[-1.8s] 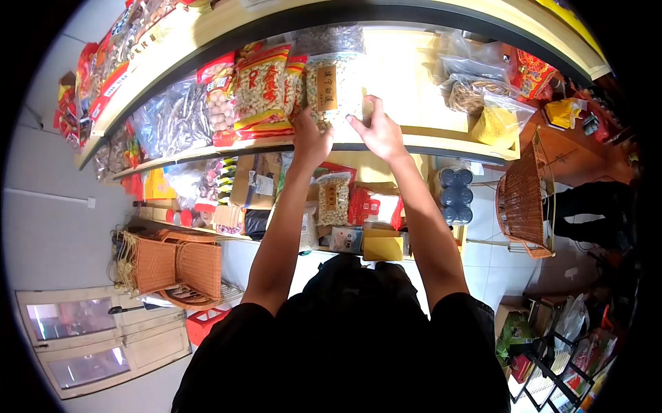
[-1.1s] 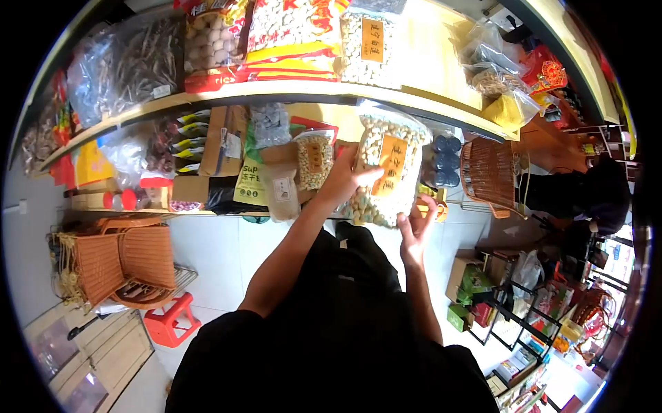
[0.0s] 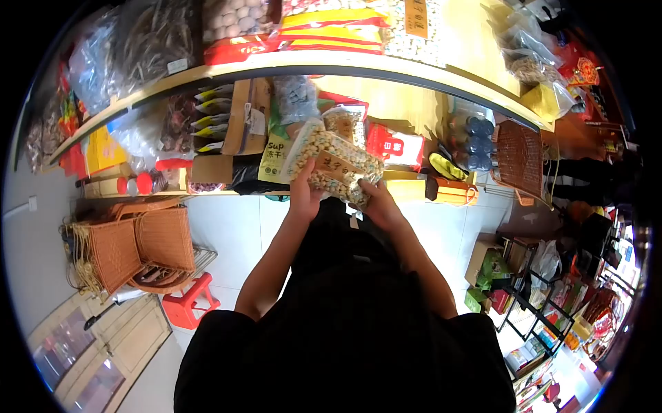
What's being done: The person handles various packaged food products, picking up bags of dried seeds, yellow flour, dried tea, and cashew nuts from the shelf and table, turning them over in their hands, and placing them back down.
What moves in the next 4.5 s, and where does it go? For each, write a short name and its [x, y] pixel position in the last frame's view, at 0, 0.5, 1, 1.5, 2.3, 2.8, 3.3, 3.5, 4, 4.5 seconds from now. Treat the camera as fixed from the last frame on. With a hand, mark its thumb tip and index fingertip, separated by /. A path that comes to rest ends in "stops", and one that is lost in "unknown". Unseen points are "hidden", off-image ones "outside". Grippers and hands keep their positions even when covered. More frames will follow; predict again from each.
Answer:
clear bag of lotus seeds with brown label: [333, 167] [378, 166] [363, 148] [366, 133] [342, 121] stops
left hand: [308, 160]/[313, 153] [339, 162]/[342, 162] [341, 122]/[337, 119] [358, 135]/[354, 112] [357, 141]/[352, 131] [379, 130]/[383, 109] [429, 104]/[433, 68] [443, 71]/[435, 35] [439, 38]/[403, 9] [419, 29]/[391, 10]
right hand: [368, 179]/[362, 166] [397, 169]/[398, 160] [363, 170]/[365, 169] [347, 163]/[351, 164] [370, 181]/[364, 173] [438, 122]/[436, 110] [444, 32]/[450, 32] [444, 31]/[446, 34] [443, 31]/[447, 36] [451, 37]/[452, 38]

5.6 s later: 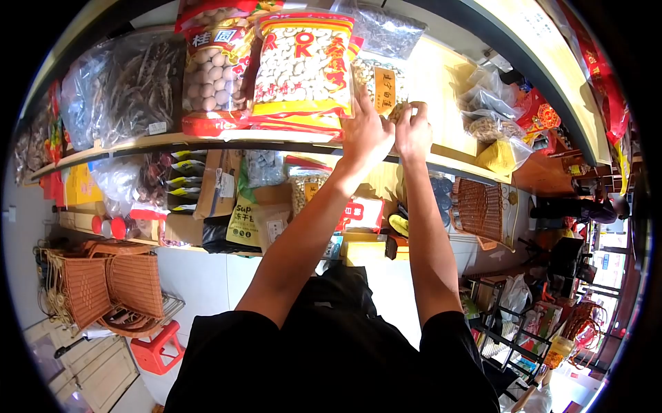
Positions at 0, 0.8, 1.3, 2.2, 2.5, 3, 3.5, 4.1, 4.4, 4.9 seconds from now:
clear bag of lotus seeds with brown label: [382, 93] [394, 91] [419, 124] [304, 245] [299, 250] [298, 249] [290, 255] [275, 262] [274, 258] [309, 234]
left hand: [387, 120]/[360, 87] [411, 113]/[381, 79] [404, 164]/[399, 128] [295, 257]/[288, 235] [291, 257]/[284, 237] [276, 243]/[278, 234] [255, 250]/[263, 238] [236, 251]/[250, 247] [239, 244]/[251, 240] [301, 229]/[297, 216]
right hand: [409, 105]/[413, 106] [419, 111]/[423, 108] [429, 161]/[441, 147] [309, 248]/[306, 244] [305, 249]/[302, 245] [306, 262]/[306, 242] [295, 276]/[296, 243] [277, 285]/[280, 251] [275, 280]/[280, 249] [314, 252]/[327, 235]

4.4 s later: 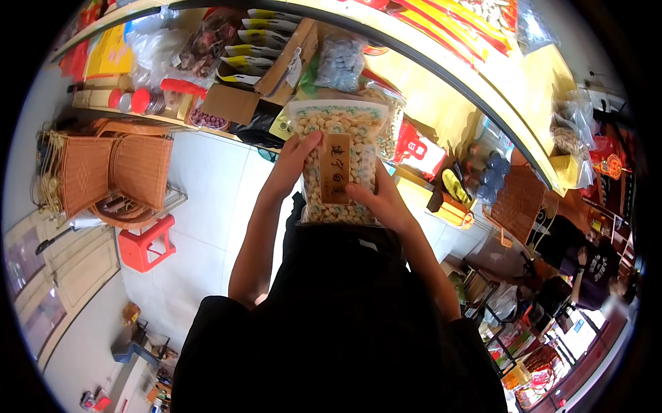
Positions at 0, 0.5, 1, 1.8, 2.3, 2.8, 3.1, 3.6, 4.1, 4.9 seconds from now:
clear bag of lotus seeds with brown label: [337, 163] [381, 151] [387, 121] [386, 117] [393, 119] [414, 126] stops
left hand: [315, 130]/[324, 133] [381, 142]/[376, 128] [398, 111]/[387, 103] [403, 149]/[405, 124] [401, 152]/[406, 125] [397, 196]/[396, 181] [393, 200]/[389, 188] [397, 200]/[387, 187] [390, 189]/[384, 179] [384, 200]/[381, 186]
right hand: [349, 186]/[358, 153] [386, 171]/[398, 159] [389, 136]/[407, 129] [399, 192]/[409, 188] [409, 236]/[408, 235] [411, 204]/[420, 203] [409, 208]/[418, 202] [408, 215]/[418, 200] [410, 213]/[426, 197] [408, 210]/[420, 193]

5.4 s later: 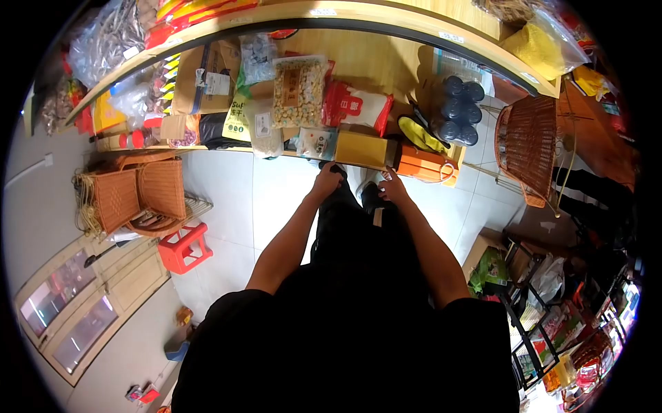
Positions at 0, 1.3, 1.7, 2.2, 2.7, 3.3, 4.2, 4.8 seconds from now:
zip bag of yellow flour: [541, 46] [541, 46] [541, 46] [535, 42] [537, 46] [542, 46] [345, 136] [272, 135]
right hand: [379, 184]/[385, 167] [421, 168]/[416, 165] [497, 145]/[500, 143] [566, 54]/[577, 56] [565, 62]/[572, 65] [576, 66]/[583, 68] [359, 136]/[363, 119] [248, 166]/[280, 137]

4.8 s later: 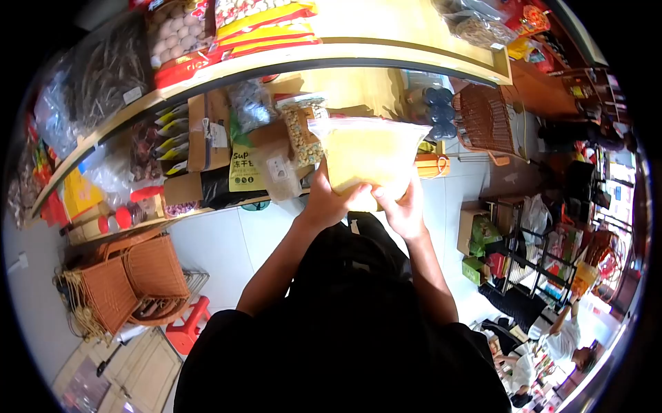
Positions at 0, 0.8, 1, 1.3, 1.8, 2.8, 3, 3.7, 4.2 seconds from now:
zip bag of yellow flour: [369, 160] [462, 287] [457, 300] [442, 290] [419, 240] [444, 213] [460, 221] [489, 232] [489, 230]
left hand: [365, 183]/[350, 150] [425, 298]/[451, 258] [408, 303]/[427, 257] [404, 287]/[414, 260] [378, 238]/[386, 211] [404, 205]/[425, 174] [419, 212]/[438, 179] [451, 238]/[459, 218] [451, 235]/[455, 213]
right hand: [371, 187]/[387, 159] [411, 283]/[418, 237] [426, 305]/[440, 269] [415, 301]/[424, 275] [387, 264]/[400, 222] [389, 218]/[410, 189] [412, 216]/[431, 194] [457, 235]/[468, 219] [453, 244]/[467, 216]

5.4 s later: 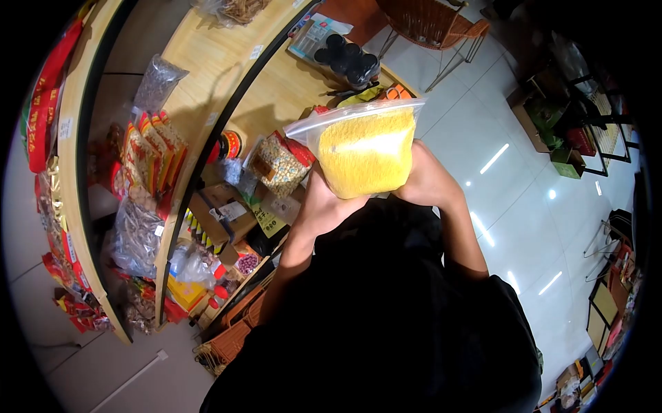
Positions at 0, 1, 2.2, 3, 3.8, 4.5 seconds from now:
zip bag of yellow flour: [364, 150] [420, 187] [370, 187] [321, 189] [299, 171] [185, 91]
left hand: [372, 186]/[366, 149] [397, 220]/[398, 169] [349, 226]/[339, 146] [255, 170]/[281, 155] [232, 171]/[259, 149] [122, 102]/[131, 83]
right hand: [381, 179]/[375, 159] [412, 214]/[415, 171] [381, 211]/[375, 173] [345, 209]/[330, 183] [316, 188]/[312, 146] [408, 180]/[406, 168]

